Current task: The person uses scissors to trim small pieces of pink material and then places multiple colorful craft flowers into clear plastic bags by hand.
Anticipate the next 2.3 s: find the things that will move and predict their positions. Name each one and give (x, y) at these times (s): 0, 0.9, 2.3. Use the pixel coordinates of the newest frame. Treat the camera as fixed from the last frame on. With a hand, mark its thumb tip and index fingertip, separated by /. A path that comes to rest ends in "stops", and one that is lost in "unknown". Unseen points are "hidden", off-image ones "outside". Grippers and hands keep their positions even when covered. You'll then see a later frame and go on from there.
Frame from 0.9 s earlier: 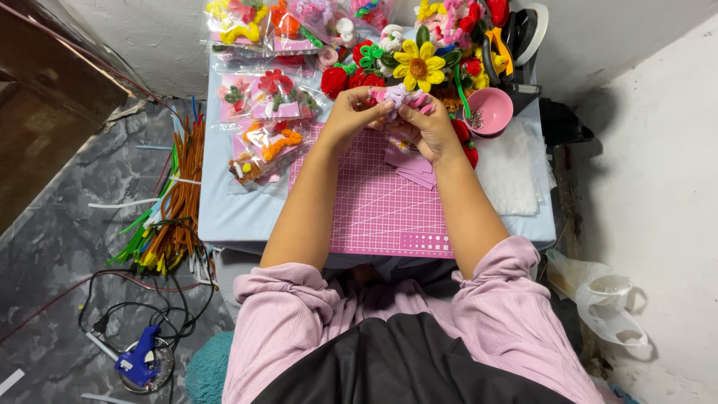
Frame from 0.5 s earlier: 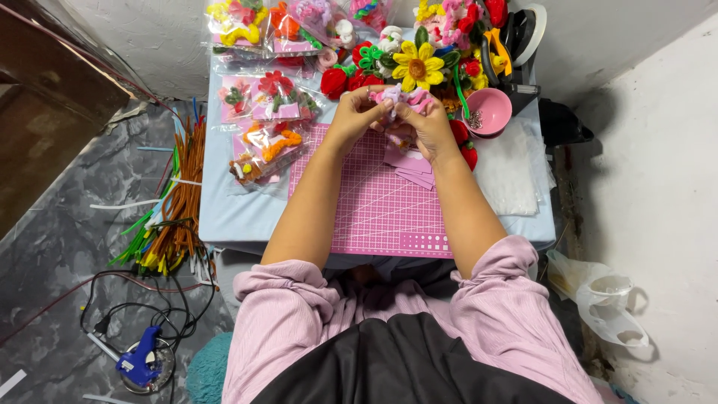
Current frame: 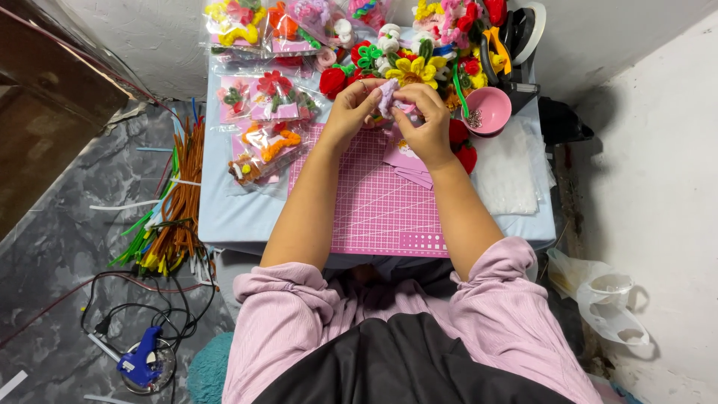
left hand: (383, 90)/(388, 82) (385, 95)/(389, 97) (373, 87)/(381, 89)

